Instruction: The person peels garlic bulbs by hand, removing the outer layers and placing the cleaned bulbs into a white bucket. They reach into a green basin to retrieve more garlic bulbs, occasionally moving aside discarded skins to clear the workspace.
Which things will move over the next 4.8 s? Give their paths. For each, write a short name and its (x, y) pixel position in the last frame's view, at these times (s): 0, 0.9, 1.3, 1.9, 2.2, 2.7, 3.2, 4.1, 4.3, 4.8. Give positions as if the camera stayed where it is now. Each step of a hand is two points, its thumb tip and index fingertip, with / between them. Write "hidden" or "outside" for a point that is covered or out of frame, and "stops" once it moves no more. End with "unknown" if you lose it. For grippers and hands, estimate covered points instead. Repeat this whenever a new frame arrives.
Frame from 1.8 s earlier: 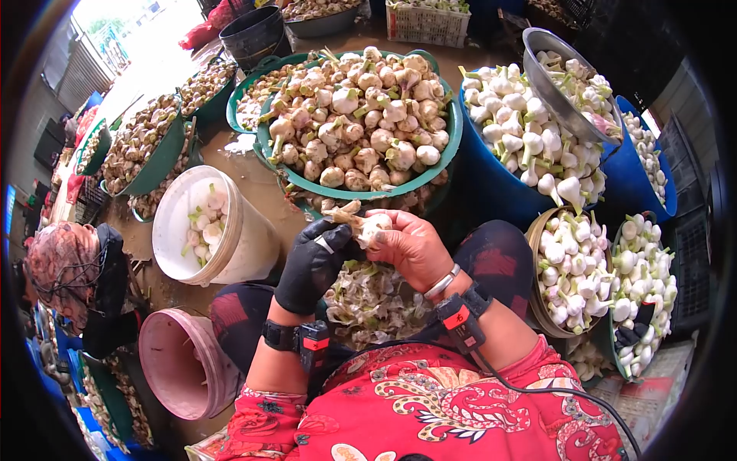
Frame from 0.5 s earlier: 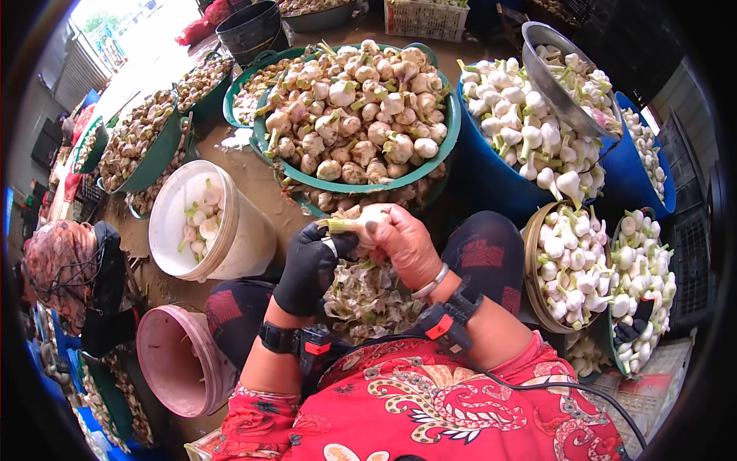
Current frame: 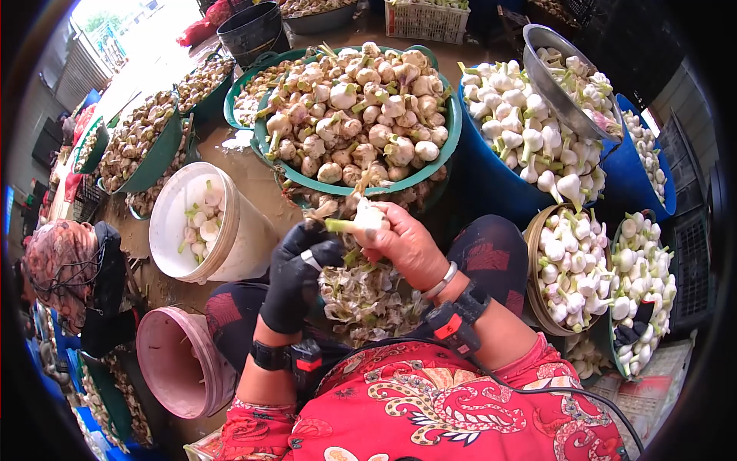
garlic bulb with green stem: (368, 222) (345, 215) (351, 215) (355, 217) (357, 220) (356, 218) (218, 195) hidden hidden hidden
garlic bulb with green stem: hidden hidden hidden hidden hidden hidden hidden (377, 140) (387, 203) (382, 220)
left hand: (330, 246)/(328, 225) (322, 223)/(328, 210) (319, 220)/(335, 212) (350, 238)/(344, 231) (356, 243)/(349, 238) (350, 239)/(342, 229) (212, 212)/(209, 203) (366, 139)/(367, 133) (371, 202)/(376, 195) (352, 218)/(363, 215)
right hand: (374, 225)/(360, 217) (367, 224)/(369, 216) (377, 215)/(379, 214) (381, 221)/(380, 219) (386, 212)/(386, 212) (377, 219)/(379, 220) (392, 227)/(386, 227) (407, 198)/(412, 166) (378, 226)/(382, 181) (384, 224)/(380, 197)

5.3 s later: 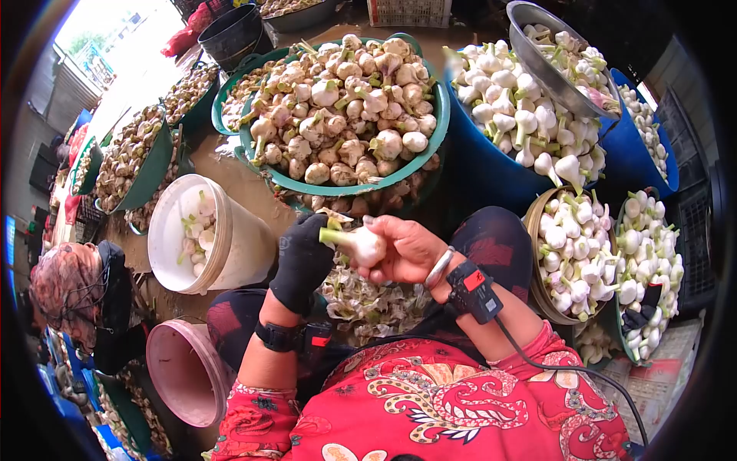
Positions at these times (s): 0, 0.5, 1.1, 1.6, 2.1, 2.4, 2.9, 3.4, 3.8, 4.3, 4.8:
garlic bulb with green stem: (365, 247) (355, 244) (312, 226) (203, 210) hidden hidden hidden hidden hidden hidden hidden
large garlic bulb with green stem: (387, 144) (387, 144) (387, 144) (387, 144) (390, 144) (390, 184) (374, 217) (366, 225) (364, 263) (364, 258) (281, 229)
left hand: (332, 238)/(336, 219) (328, 239)/(331, 222) (272, 224)/(291, 220) (189, 218)/(189, 206) (383, 146)/(377, 128) (372, 182)/(375, 172) (337, 218)/(344, 204) (338, 233)/(346, 219) (341, 243)/(344, 213) (334, 258)/(340, 239) (275, 243)/(275, 230)
right hand: (368, 222)/(347, 241) (362, 221)/(345, 224) (372, 269)/(364, 245) (391, 188)/(384, 199) (417, 183)/(412, 183) (393, 206)/(397, 150) (374, 227)/(373, 191) (378, 210)/(358, 203) (371, 237)/(342, 263) (357, 217)/(344, 218) (390, 219)/(368, 207)

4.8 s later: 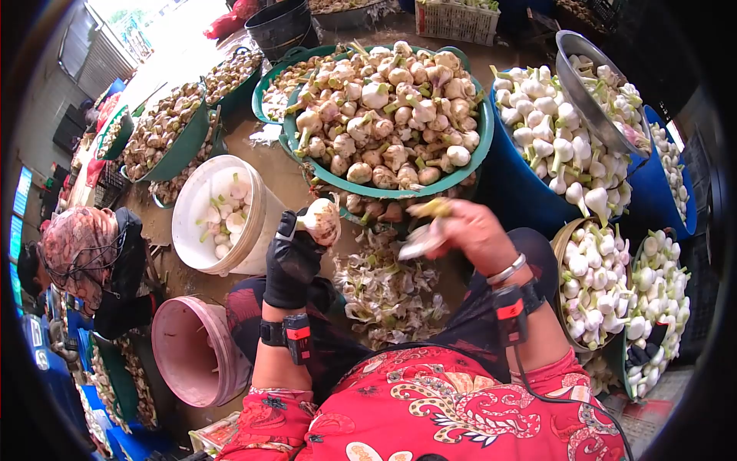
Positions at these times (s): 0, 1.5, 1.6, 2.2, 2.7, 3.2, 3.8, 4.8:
large garlic bulb with green stem: (321, 221) (403, 217) (406, 226) (400, 224) (409, 221) (413, 227) (403, 238) (270, 195)
left hand: (315, 235)/(316, 221) (393, 239)/(392, 221) (393, 244)/(393, 227) (390, 250)/(385, 228) (408, 256)/(414, 245) (399, 257)/(406, 249) (388, 251)/(386, 227) (248, 200)/(253, 191)
right hand: (438, 226)/(418, 212) (425, 228)/(426, 222) (431, 220)/(432, 216) (420, 232)/(419, 228) (429, 226)/(433, 227) (418, 229)/(415, 204) (417, 246)/(412, 235) (418, 226)/(426, 233)

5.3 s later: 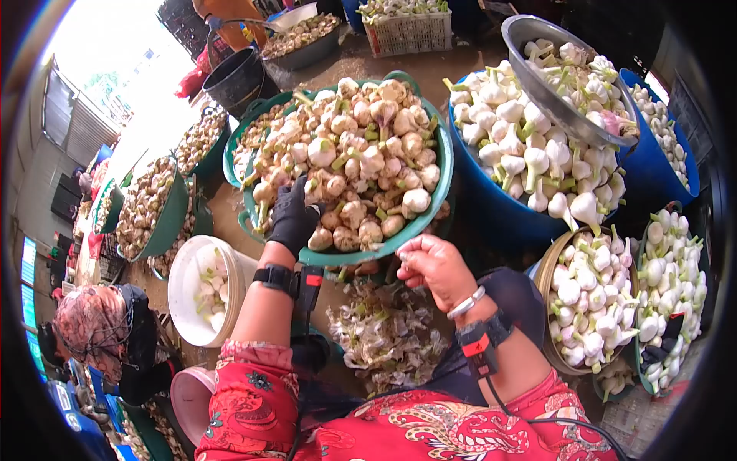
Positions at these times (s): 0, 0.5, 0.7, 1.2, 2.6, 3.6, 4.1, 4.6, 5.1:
small garlic bulb: hidden (361, 267) (356, 284) (364, 286) (300, 294) hidden hidden hidden hidden
brownish garlic bulb: hidden hidden hidden hidden hidden hidden hidden (324, 217) (358, 282)
left hand: (320, 209)/(308, 181) (342, 271)/(348, 254) (333, 287)/(342, 270) (339, 294)/(347, 278) (298, 311)/(295, 289) (338, 217)/(343, 199) (335, 212)/(339, 200) (310, 215)/(311, 216) (329, 280)/(339, 279)
right hand: (403, 256)/(400, 255) (358, 288)/(358, 243) (351, 306)/(350, 264) (359, 293)/(354, 264) (389, 268)/(383, 266) (378, 287)/(375, 282) (374, 288)/(373, 282) (369, 277)/(370, 252) (352, 296)/(352, 261)

